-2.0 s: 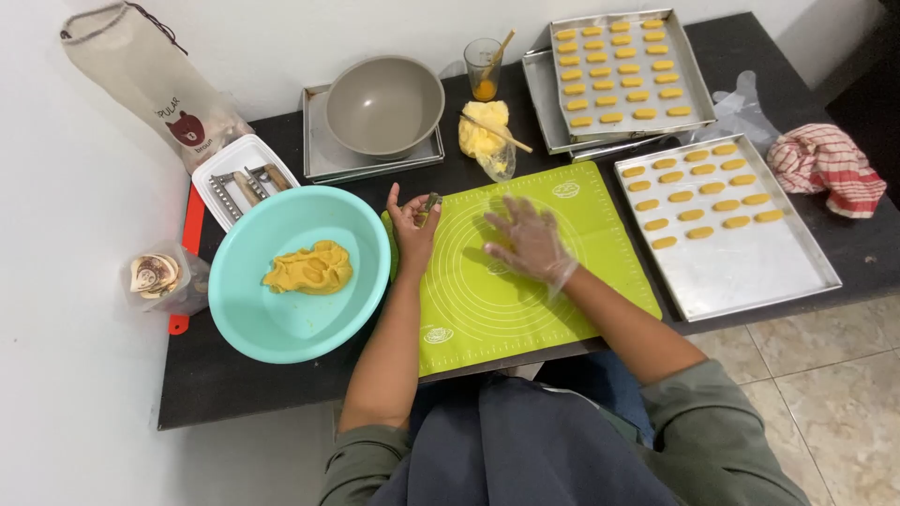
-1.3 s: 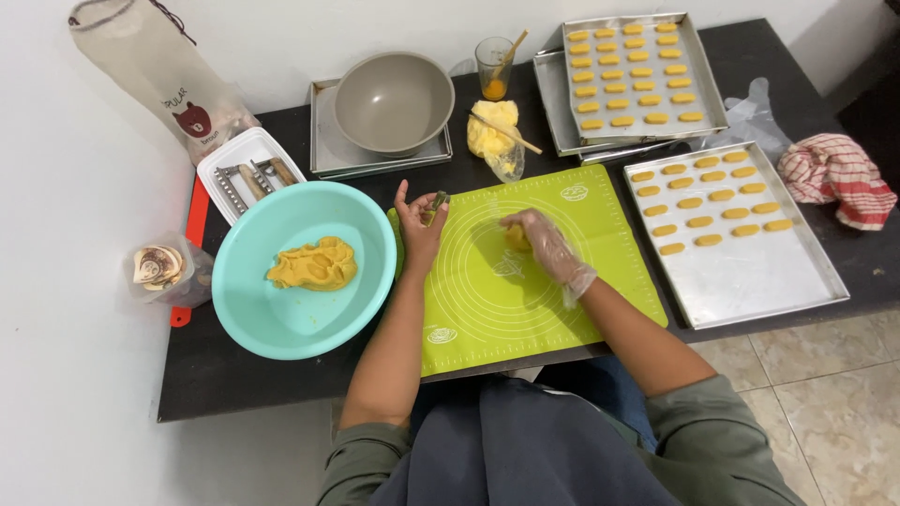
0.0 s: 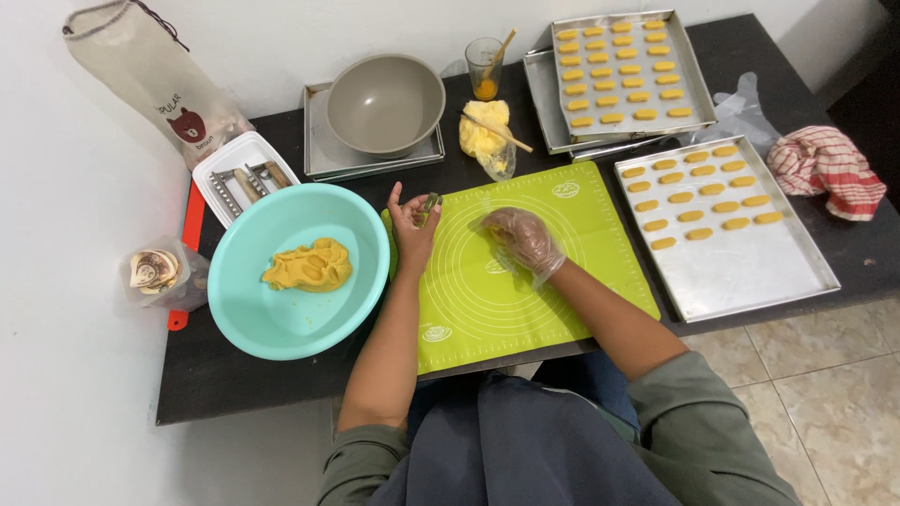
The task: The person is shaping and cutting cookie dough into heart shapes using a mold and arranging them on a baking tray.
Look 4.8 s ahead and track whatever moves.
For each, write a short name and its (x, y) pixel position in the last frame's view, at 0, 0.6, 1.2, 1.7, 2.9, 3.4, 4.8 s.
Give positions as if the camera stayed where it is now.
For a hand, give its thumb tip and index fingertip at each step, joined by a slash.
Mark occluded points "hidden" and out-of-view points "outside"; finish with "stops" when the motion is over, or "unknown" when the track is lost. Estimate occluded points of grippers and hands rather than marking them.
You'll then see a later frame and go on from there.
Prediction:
larger lump of yellow dough: hidden hidden (504, 225) (509, 217) (500, 250) hidden (518, 277)
right hand: (491, 230)/(480, 223) (503, 249)/(489, 228) (484, 238)/(474, 207) (495, 215)/(489, 206) (494, 224)/(486, 215) (477, 263)/(466, 233) (497, 289)/(508, 253)

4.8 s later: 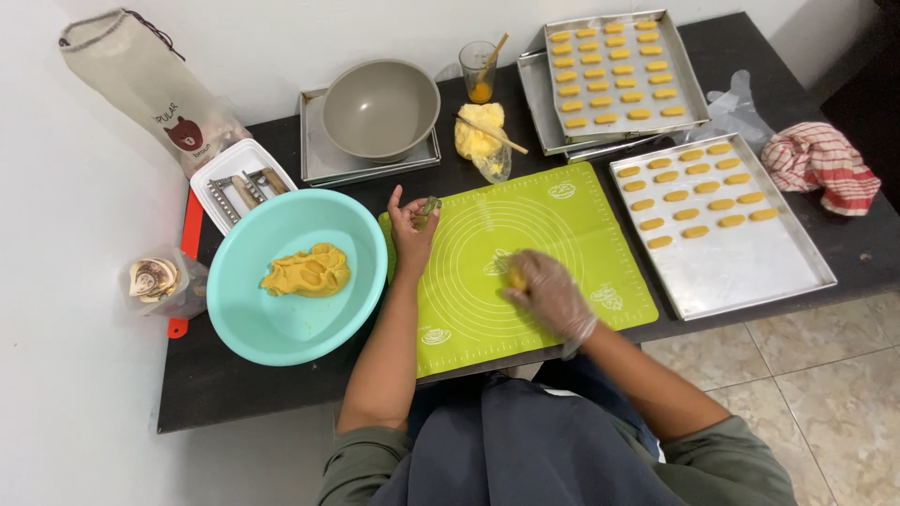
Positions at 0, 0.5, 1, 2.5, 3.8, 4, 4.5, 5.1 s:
larger lump of yellow dough: (516, 278) (534, 208) (535, 209) (520, 205) stops
right hand: (495, 291)/(505, 254) (526, 228)/(530, 184) (534, 222)/(536, 205) (497, 269)/(493, 238) (481, 296)/(481, 250) (481, 240)/(485, 210) (459, 311)/(457, 266) (434, 266)/(446, 229)

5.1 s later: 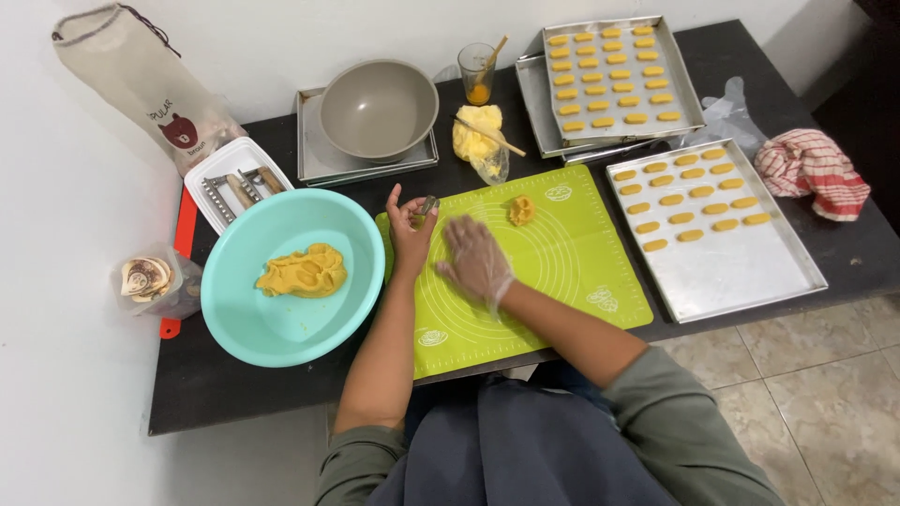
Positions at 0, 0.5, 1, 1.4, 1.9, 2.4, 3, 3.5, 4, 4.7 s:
right hand: (432, 268)/(444, 231) (462, 248)/(469, 218) (468, 300)/(469, 250) (448, 270)/(451, 232) (464, 232)/(459, 217) (438, 277)/(433, 235) (473, 216)/(461, 200) (438, 252)/(434, 219) (429, 281)/(423, 240) (438, 245)/(436, 218)

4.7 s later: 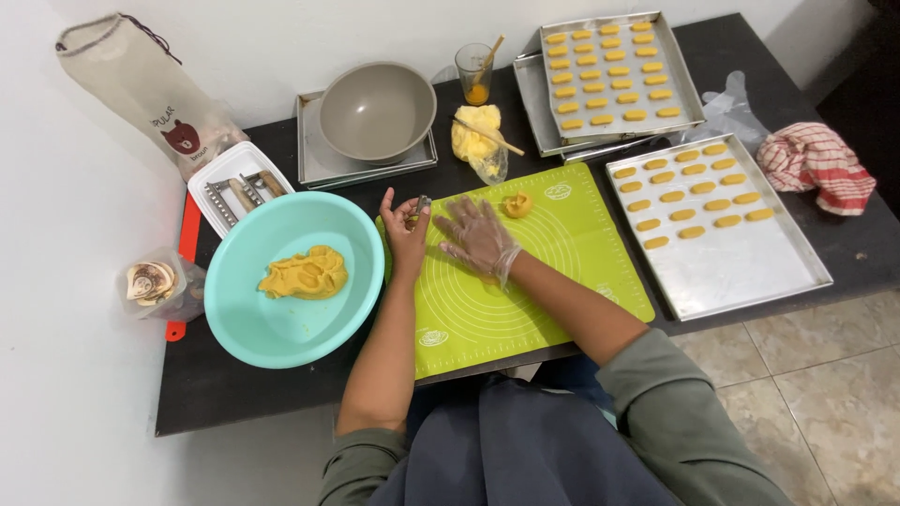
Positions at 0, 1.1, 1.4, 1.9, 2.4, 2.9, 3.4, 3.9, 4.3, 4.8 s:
small metal cookie cutter: (422, 204) (424, 205) (424, 206) (424, 206) (424, 205) (424, 205) (424, 206) (426, 207) (425, 208) (488, 253)
left hand: (427, 209)/(389, 191) (431, 210)/(392, 191) (431, 210)/(393, 191) (432, 210)/(394, 191) (431, 210)/(393, 191) (431, 210)/(393, 190) (431, 211)/(393, 192) (432, 212)/(394, 192) (434, 213)/(396, 192) (493, 269)/(481, 216)
right hand: (436, 247)/(434, 220) (441, 280)/(430, 241) (444, 286)/(433, 248) (483, 273)/(475, 248) (494, 273)/(496, 257) (491, 247)/(493, 242) (462, 242)/(458, 222) (449, 264)/(448, 223) (451, 260)/(447, 225) (566, 193)/(525, 188)

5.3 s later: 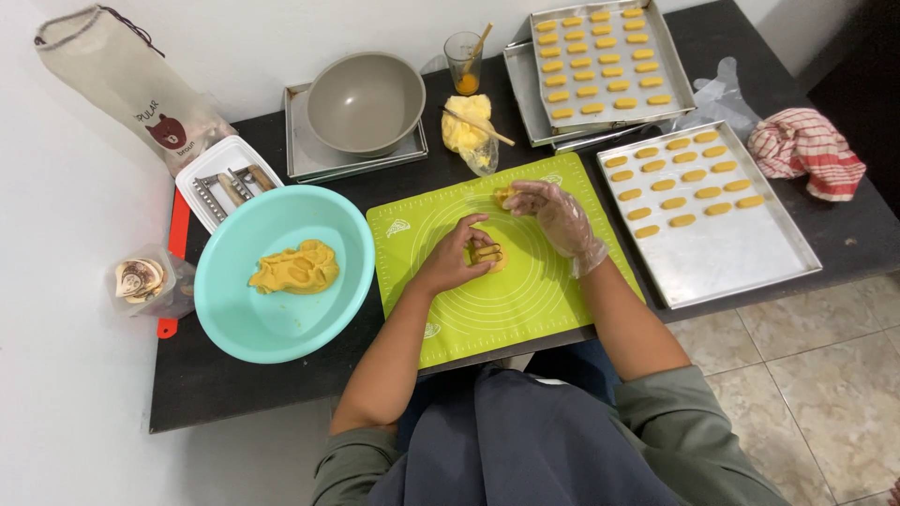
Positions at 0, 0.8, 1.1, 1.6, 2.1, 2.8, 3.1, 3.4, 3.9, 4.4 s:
left hand: (492, 267)/(485, 219) (480, 254)/(481, 236) (477, 260)/(479, 249) (478, 262)/(476, 253) (479, 262)/(474, 255) (481, 263)/(476, 255) (482, 282)/(481, 235) (487, 280)/(487, 241) (478, 254)/(481, 222) (481, 253)/(483, 222)
right hand: (554, 181)/(514, 181) (500, 251)/(496, 239) (499, 258)/(500, 241) (499, 262)/(501, 245) (501, 260)/(502, 247) (500, 261)/(501, 247) (502, 246)/(497, 227) (501, 272)/(488, 233) (489, 250)/(486, 245) (494, 250)/(488, 242)

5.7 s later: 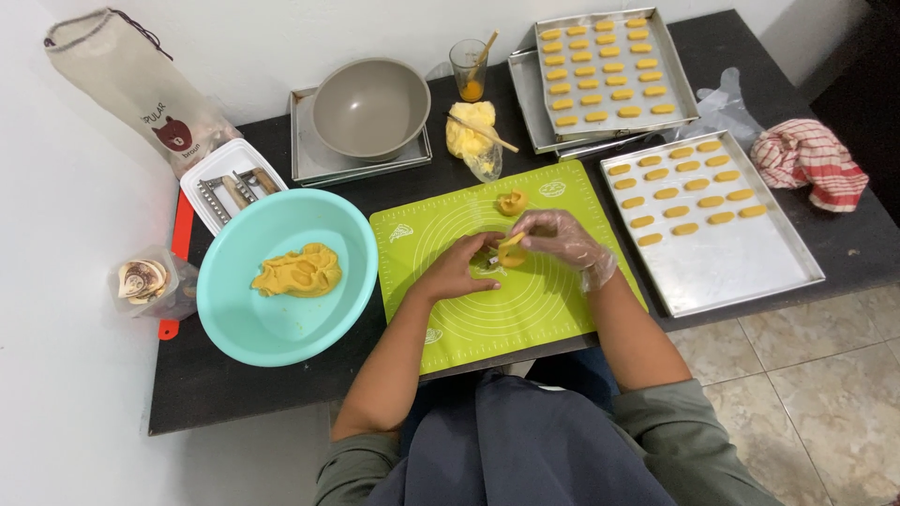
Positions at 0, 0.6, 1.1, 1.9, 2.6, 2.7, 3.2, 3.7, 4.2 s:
small metal cookie cutter: (492, 259) (495, 256) (482, 250) (479, 239) (477, 249) stops
smaller piece of yellow dough: (510, 252) (534, 213) (530, 225) hidden hidden hidden hidden hidden hidden
left hand: (499, 290)/(503, 238) (486, 262)/(494, 244) (486, 272)/(487, 228) (477, 250)/(476, 216) (481, 260)/(475, 216) stops
right hand: (516, 244)/(509, 232) (535, 200)/(534, 186) (546, 202)/(543, 191) (499, 248)/(483, 229) (494, 264)/(479, 252) (493, 265)/(481, 253) (490, 273)/(473, 253) (492, 268)/(481, 255) (493, 265)/(485, 253)

